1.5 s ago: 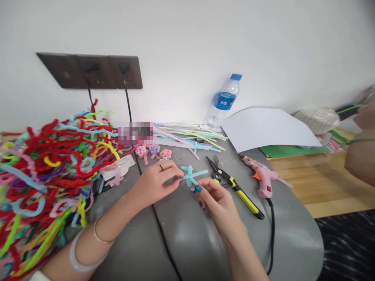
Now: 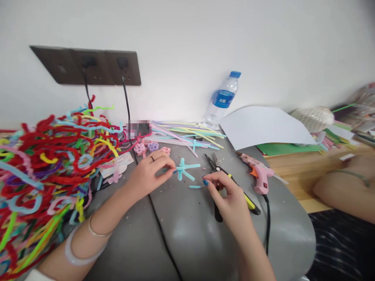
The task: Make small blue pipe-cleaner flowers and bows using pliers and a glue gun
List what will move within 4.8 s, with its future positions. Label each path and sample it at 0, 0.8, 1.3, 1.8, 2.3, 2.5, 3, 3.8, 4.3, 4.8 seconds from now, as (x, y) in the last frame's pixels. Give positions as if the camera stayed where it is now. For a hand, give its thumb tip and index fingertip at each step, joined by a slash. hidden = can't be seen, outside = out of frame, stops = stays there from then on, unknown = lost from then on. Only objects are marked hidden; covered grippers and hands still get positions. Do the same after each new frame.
blue pipe-cleaner bow: (182, 169) (181, 189) stops
short blue pipe-cleaner piece: (195, 187) (197, 181) (185, 185) (184, 187) (184, 187) (185, 187) (186, 189) (188, 186) (190, 189) (189, 190)
left hand: (172, 167)/(174, 172) (176, 184)/(176, 189) (176, 183)/(176, 188) (176, 183)/(176, 188) (177, 183)/(176, 189) (177, 183)/(177, 189) (177, 184)/(177, 189) (173, 184)/(174, 188) stops
right hand: (206, 181)/(202, 183) (205, 181)/(203, 184) (191, 184)/(188, 189) (188, 186)/(186, 191) (189, 186)/(185, 190) (190, 186)/(188, 188) (190, 185)/(193, 186) (193, 173)/(193, 176) (199, 184)/(198, 188) (228, 158)/(223, 152)

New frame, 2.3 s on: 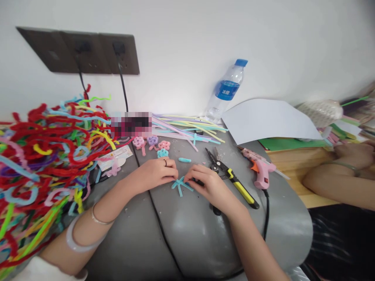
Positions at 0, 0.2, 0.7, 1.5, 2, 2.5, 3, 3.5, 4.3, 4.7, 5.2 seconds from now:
right hand: (188, 179)/(184, 184) (189, 180)/(187, 182) (189, 179)/(192, 180) (192, 167)/(193, 170) (198, 178)/(197, 182) (229, 152)/(224, 146) (192, 186)/(192, 187) (191, 186)/(190, 185) (188, 184)/(190, 184) stops

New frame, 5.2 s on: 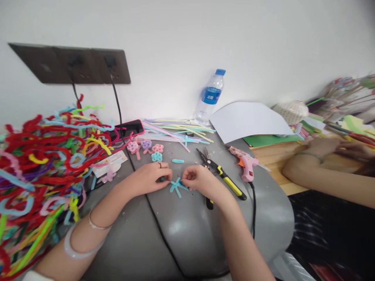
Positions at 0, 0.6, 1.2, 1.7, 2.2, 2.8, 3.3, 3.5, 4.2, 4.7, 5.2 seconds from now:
black and yellow pliers: (209, 164) (209, 164) (209, 164) (209, 164) (209, 164) (209, 164) (209, 164) (209, 164) (208, 168) (230, 165) (237, 160)
blue pipe-cleaner bow: (176, 185) (177, 184) (176, 185) (176, 184) (176, 185) (176, 185) (175, 185) (176, 181) (174, 176) stops
left hand: (166, 179)/(168, 183) (173, 185)/(171, 181) (171, 187)/(172, 183) (171, 179)/(172, 182) (170, 181)/(171, 181) (169, 182)/(171, 182) (166, 182)/(171, 182) stops
right hand: (184, 182)/(184, 184) (184, 183)/(185, 184) (184, 183)/(184, 185) (184, 184)/(184, 185) (183, 184)/(184, 185) (184, 184)/(184, 185) (183, 183)/(184, 185) (187, 174)/(192, 177) (207, 186)/(215, 192) (216, 189)/(217, 191) (240, 185)/(221, 179)

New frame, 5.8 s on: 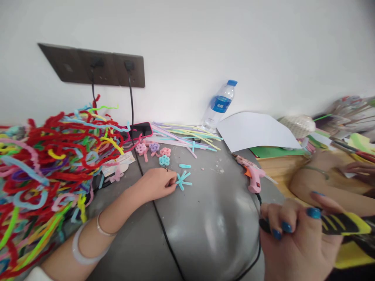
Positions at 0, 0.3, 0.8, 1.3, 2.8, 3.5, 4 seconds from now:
black and yellow pliers: (328, 222) (246, 181) (204, 194) (202, 193) (198, 195) stops
right hand: (301, 201)/(305, 195) (240, 195)/(227, 196) (202, 208)/(203, 224) (200, 207)/(198, 222) (216, 209)/(222, 219) (220, 194)/(222, 202) (209, 177)/(209, 186)

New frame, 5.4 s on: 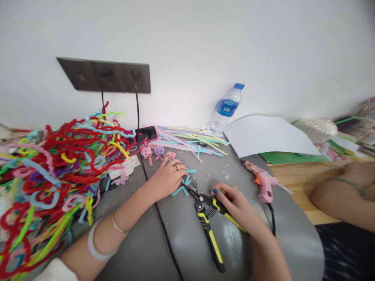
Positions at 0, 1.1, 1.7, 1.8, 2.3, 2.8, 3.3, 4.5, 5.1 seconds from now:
black and yellow pliers: (203, 202) (202, 201) (202, 200) (202, 200) (202, 200) (201, 200) (202, 200) (203, 203) (219, 197)
short blue pipe-cleaner piece: (190, 171) (182, 179) (177, 195) (176, 195) (177, 196) (176, 196) (177, 196) (174, 183) (174, 183)
left hand: (180, 176)/(189, 176) (173, 175)/(181, 173) (170, 192)/(174, 196) (171, 192)/(175, 197) (172, 192)/(174, 196) (172, 192)/(174, 196) (172, 192)/(175, 196) (171, 180)/(172, 181) (174, 187)/(173, 191)
right hand: (215, 189)/(214, 199) (214, 189)/(214, 199) (214, 189)/(214, 198) (214, 189)/(214, 199) (214, 189)/(214, 198) (214, 189)/(214, 199) (214, 189)/(214, 198) (225, 213)/(218, 204) (233, 210)/(230, 202)

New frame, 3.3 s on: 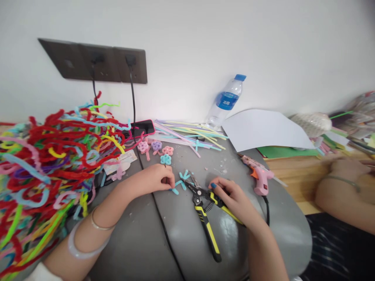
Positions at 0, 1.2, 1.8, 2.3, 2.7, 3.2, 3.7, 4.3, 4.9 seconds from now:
black and yellow pliers: (200, 194) (201, 197) (218, 191) (214, 172) (209, 170) stops
blue pipe-cleaner bow: (183, 180) (183, 180) (184, 180) (188, 163) (192, 173) (194, 189) (191, 206) (196, 192) (197, 188)
short blue pipe-cleaner piece: (175, 190) (172, 178) (172, 178) (172, 178) (172, 178) (172, 178) hidden hidden hidden
left hand: (169, 187)/(172, 190) (169, 175)/(170, 176) (171, 182)/(171, 185) (173, 165)/(174, 167) (177, 168)/(177, 175) (181, 180)/(178, 183) (182, 191)/(180, 195) (182, 176)/(185, 174) (189, 185)/(189, 186)
right hand: (212, 183)/(212, 192) (222, 206)/(215, 197) (230, 203)/(227, 195) (227, 185)/(225, 178) (233, 183)/(229, 178) (219, 186)/(211, 181) (200, 201)/(195, 196) (205, 190)/(202, 193) (207, 187)/(205, 190)

